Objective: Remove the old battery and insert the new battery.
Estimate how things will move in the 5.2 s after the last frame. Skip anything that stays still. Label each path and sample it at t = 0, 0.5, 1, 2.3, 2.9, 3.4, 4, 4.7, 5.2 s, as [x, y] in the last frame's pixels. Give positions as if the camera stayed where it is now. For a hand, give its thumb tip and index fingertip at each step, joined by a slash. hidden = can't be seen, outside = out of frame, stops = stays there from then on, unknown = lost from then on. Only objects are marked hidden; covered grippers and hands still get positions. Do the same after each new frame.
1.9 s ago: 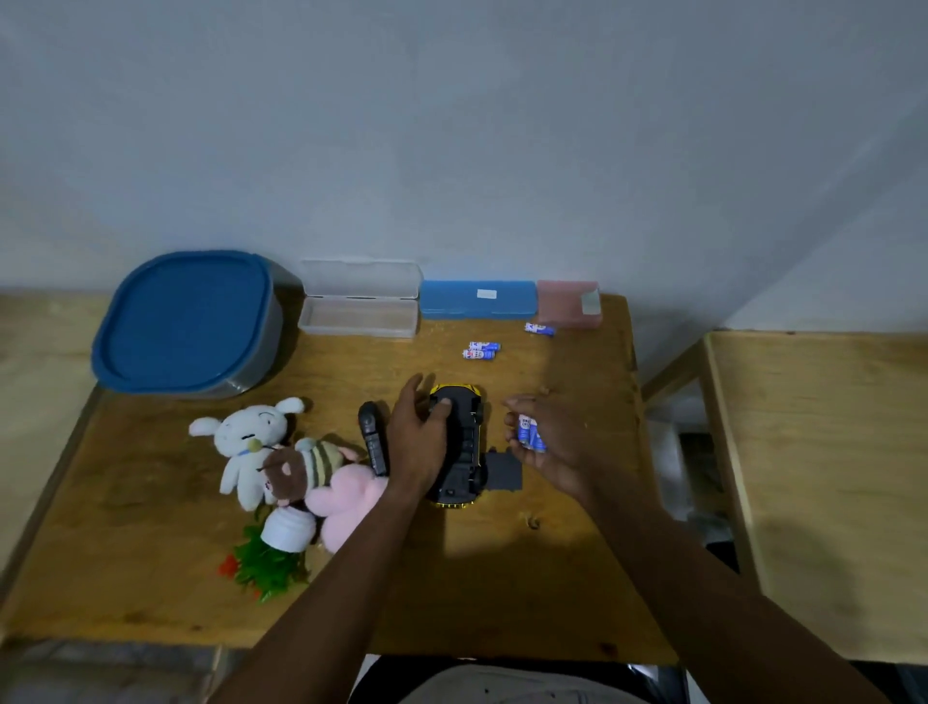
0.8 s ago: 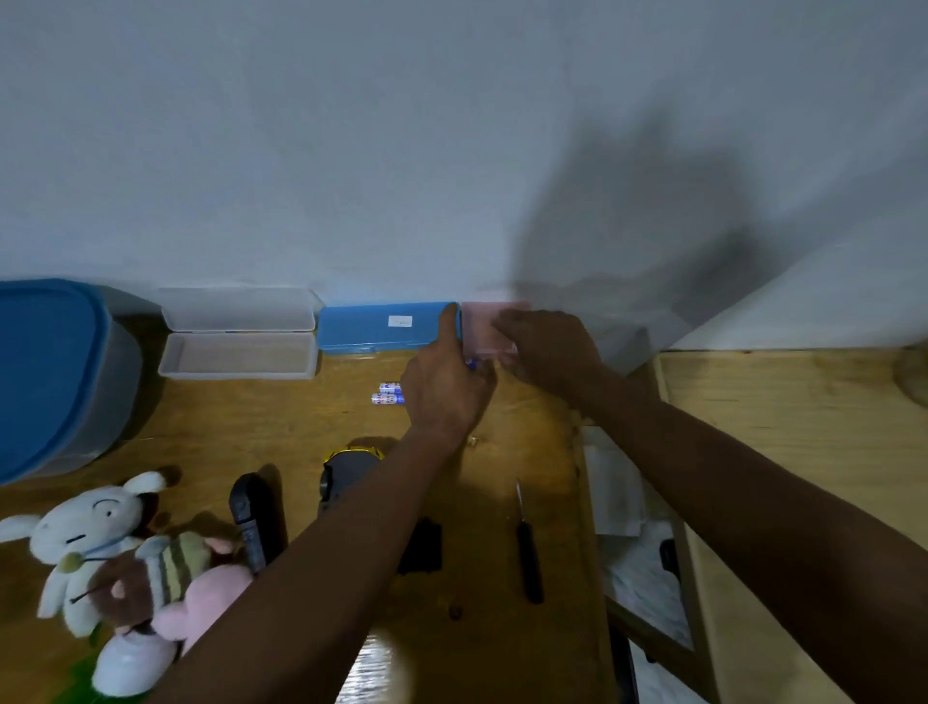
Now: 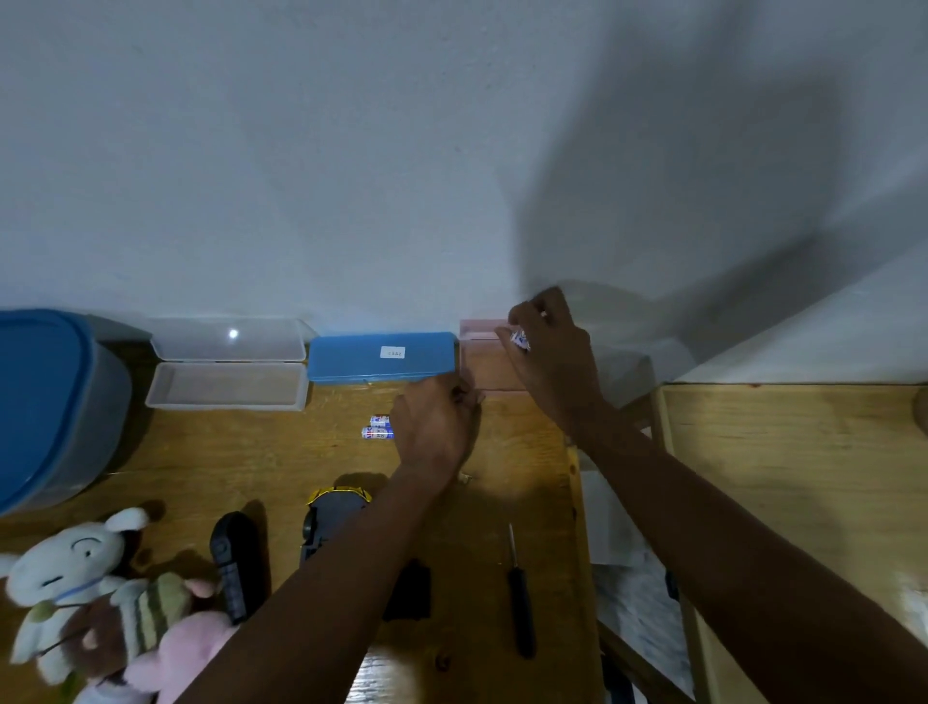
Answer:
black and yellow toy car: [334, 523] [334, 523] [334, 523] [334, 523] [352, 548] [350, 546] [342, 518] [350, 519] [341, 526]
bunch of blue and white batteries: [521, 340] [485, 367] stops
blue and white AA battery: [377, 433] [377, 433] [377, 433] [377, 433] [377, 433] [377, 433] [377, 433] [374, 452] [384, 527]
left hand: [475, 386]/[464, 384] [474, 390]/[466, 389] [473, 389]/[465, 387] [410, 424]/[403, 399] [308, 567]/[315, 536] [295, 562]/[341, 549] [289, 518]/[327, 504] [298, 514]/[339, 505] [286, 528]/[339, 522]
right hand: [508, 336]/[519, 328] [477, 375]/[469, 350] [508, 360]/[517, 354] [475, 419]/[482, 379] [356, 556]/[366, 513] [361, 556]/[355, 529] [378, 460]/[378, 437] [371, 456]/[367, 448] [400, 516]/[397, 499]

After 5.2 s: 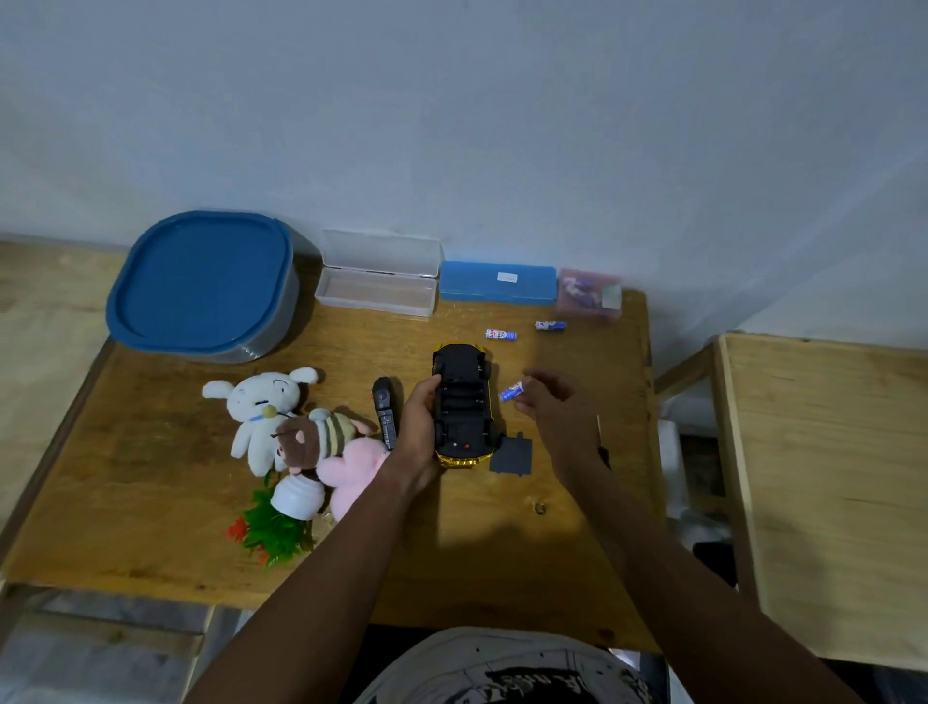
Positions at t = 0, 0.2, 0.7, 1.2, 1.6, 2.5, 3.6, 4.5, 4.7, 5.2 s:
black and yellow toy car: [463, 404] [468, 405] [477, 401] [473, 398] [471, 396] [459, 380] stops
blue and white AA battery: [512, 392] [510, 391] [479, 404] [473, 404] [471, 405] [462, 397] [456, 398] [450, 400] [452, 402] [460, 397]
blue and white AA battery: [502, 335] [502, 335] [502, 335] [502, 335] [502, 335] [498, 335] [463, 375] [462, 386] stops
left hand: [441, 381]/[475, 387] [447, 382]/[482, 389] [455, 379]/[489, 380] [450, 377]/[488, 378] [448, 375]/[484, 374] [439, 364]/[463, 367] stops
right hand: [529, 381]/[526, 370] [530, 386]/[524, 378] [497, 403]/[497, 386] [491, 401]/[491, 385] [484, 415]/[487, 388] [498, 338]/[491, 323] [461, 376]/[457, 362] [444, 382]/[454, 371] [444, 386]/[490, 356] [500, 333]/[512, 328]

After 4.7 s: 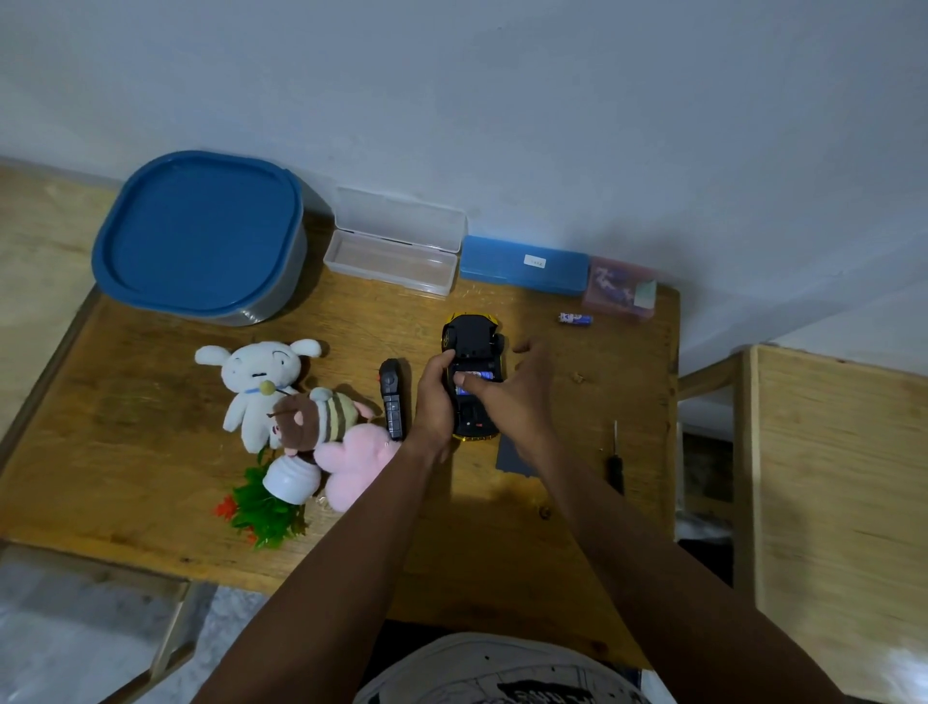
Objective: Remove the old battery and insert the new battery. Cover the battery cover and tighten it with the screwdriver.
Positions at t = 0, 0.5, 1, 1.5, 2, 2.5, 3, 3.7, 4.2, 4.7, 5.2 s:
black and yellow toy car: [473, 376] [471, 372] [473, 374] [472, 375] [472, 374] [464, 374] [464, 375] [501, 428] [490, 458] stops
black battery cover: [512, 459] [512, 459] [512, 459] [512, 459] [512, 459] [512, 459] [512, 459] [512, 459] [527, 451] [526, 452] [538, 441]
blue and white AA battery: [463, 390] [472, 385] [473, 387] [471, 386] [472, 387] [464, 386] [465, 387] [499, 443] [487, 473] stops
blue and white AA battery: [474, 377] [472, 373] [475, 373] [471, 375] [471, 375] [464, 375] [465, 376] [504, 437] [494, 469] stops
blue and white AA battery: [576, 318] [576, 318] [532, 339] [482, 363] [473, 362] [463, 364] [463, 364] [501, 415] [487, 444] stops
left hand: [450, 356]/[483, 360] [448, 352]/[480, 361] [451, 352]/[486, 359] [451, 354]/[485, 361] [450, 351]/[484, 363] [443, 354]/[479, 365] [445, 355]/[480, 366] [481, 401]/[517, 416] [470, 433]/[512, 444] [463, 434]/[504, 447] [467, 435]/[501, 448]
right hand: [458, 376]/[511, 349] [524, 324]/[536, 319] [550, 319]/[547, 325] [494, 365]/[493, 359] [493, 361]/[491, 353] [481, 375]/[482, 334] [481, 381]/[484, 331] [570, 431]/[566, 420] [533, 472]/[543, 434] [525, 477]/[534, 440] [554, 457]/[560, 437]

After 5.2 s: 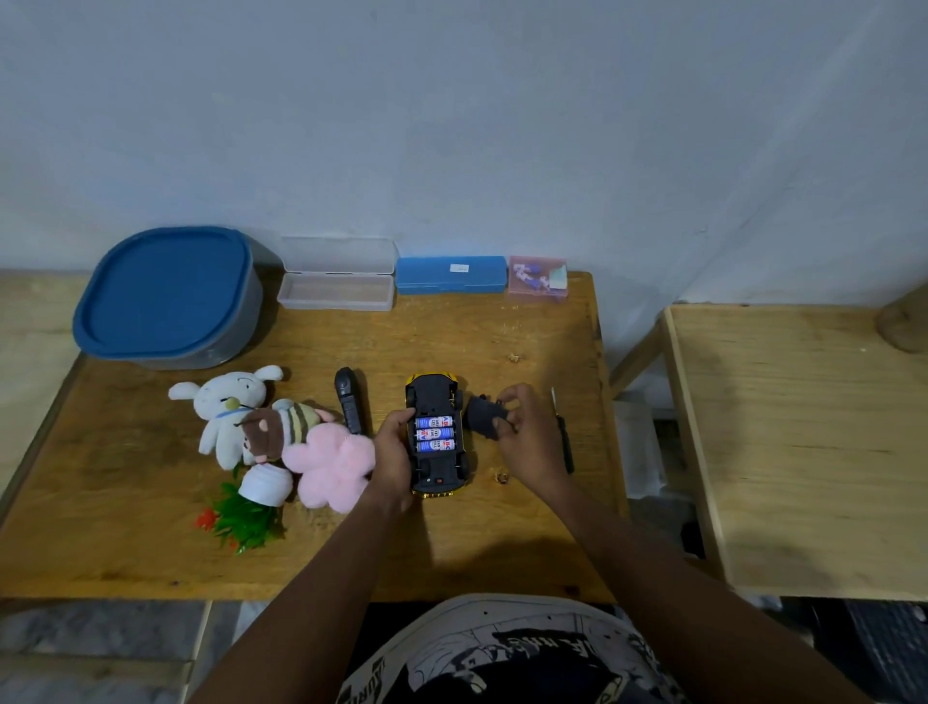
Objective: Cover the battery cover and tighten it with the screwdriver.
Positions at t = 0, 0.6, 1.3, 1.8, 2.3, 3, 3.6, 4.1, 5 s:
black and yellow toy car: [435, 433] [443, 417] [448, 416] [453, 411] [454, 413] [457, 420] [463, 418] [471, 413] [474, 414]
black battery cover: [486, 417] [496, 378] [450, 408] [452, 408] [452, 410] [456, 417] [463, 415] [472, 410] [476, 411]
blue and white AA battery: [436, 446] [443, 429] [447, 429] hidden hidden hidden hidden hidden hidden
blue and white AA battery: [435, 434] [443, 417] hidden hidden hidden hidden hidden hidden hidden
blue and white AA battery: [434, 422] [443, 405] hidden hidden hidden hidden hidden hidden hidden
left hand: [415, 415]/[450, 424] [429, 393]/[458, 401] [426, 387]/[459, 395] [430, 380]/[461, 389] [432, 382]/[463, 390] [440, 392]/[467, 392] [453, 398]/[478, 403] [462, 395]/[479, 398] [466, 397]/[478, 399]
right hand: [498, 423]/[498, 403] [511, 384]/[514, 362] [469, 403]/[462, 381] [469, 403]/[460, 380] [470, 406]/[461, 382] [474, 414]/[468, 388] [471, 409]/[477, 380] [507, 405]/[511, 388] [550, 419]/[549, 417]

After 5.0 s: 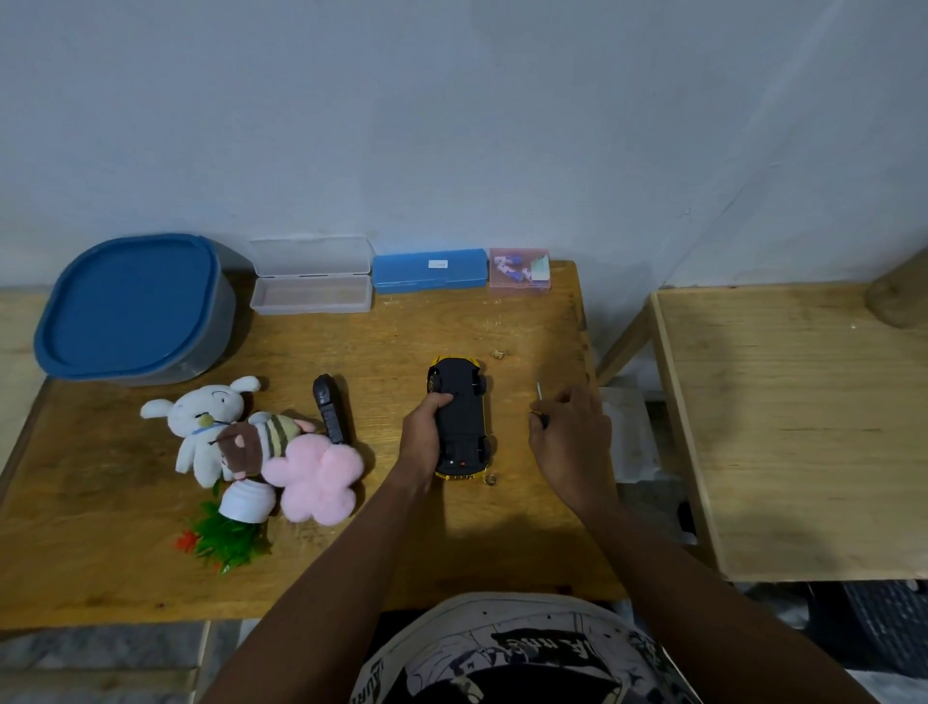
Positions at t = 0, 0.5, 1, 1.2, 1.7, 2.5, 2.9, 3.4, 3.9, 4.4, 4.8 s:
right hand: [536, 417]/[535, 415] [538, 417]/[537, 420] [532, 414]/[533, 421] [524, 415]/[527, 417] [469, 400]/[471, 398] [467, 401]/[470, 393] [473, 398]/[469, 391] [464, 395]/[461, 391] [456, 395]/[477, 383] [464, 389]/[487, 377] [529, 431]/[532, 394]

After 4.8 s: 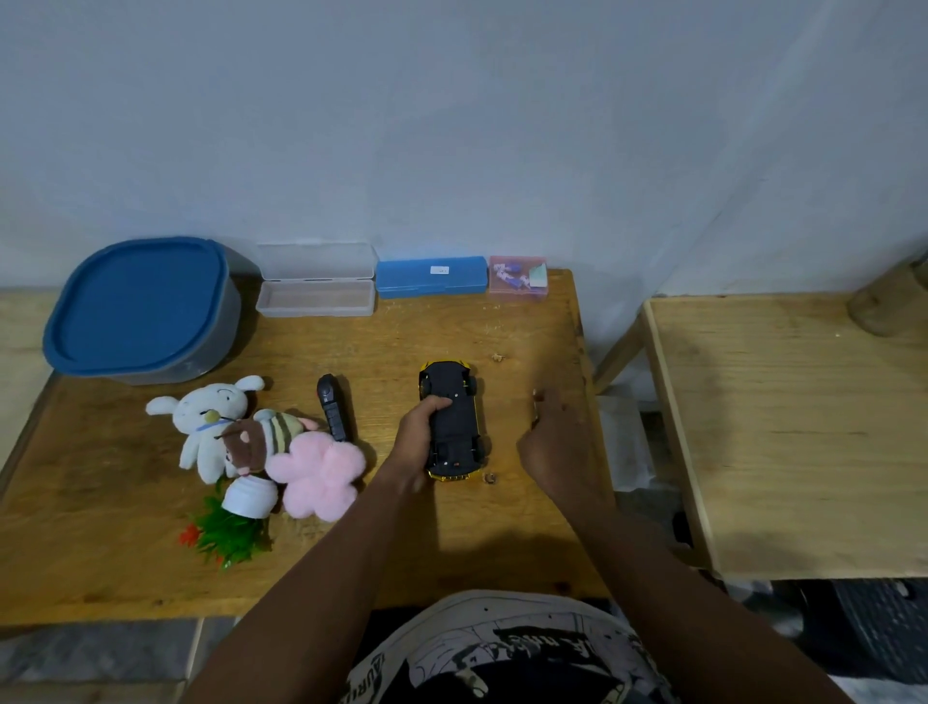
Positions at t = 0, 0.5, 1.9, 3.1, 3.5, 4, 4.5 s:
black and yellow toy car: [451, 420] [425, 400] [423, 392] [420, 383] stops
black battery cover: [452, 417] [427, 398] [427, 393] [425, 385] stops
black-handled screwdriver: [536, 406] [465, 385] [451, 379] [459, 366] stops
tiny silver screw: [463, 395] [430, 375] [426, 370] [425, 362] stops
left hand: [448, 404]/[461, 410] [425, 381]/[436, 389] [423, 376]/[426, 380] [413, 368]/[419, 360] [414, 363]/[421, 358] stops
right hand: [532, 431]/[534, 397] [465, 385]/[457, 374] [452, 380]/[445, 373] [458, 366]/[462, 370] [456, 375]/[462, 354] [457, 357]/[474, 385] [460, 362]/[465, 357]

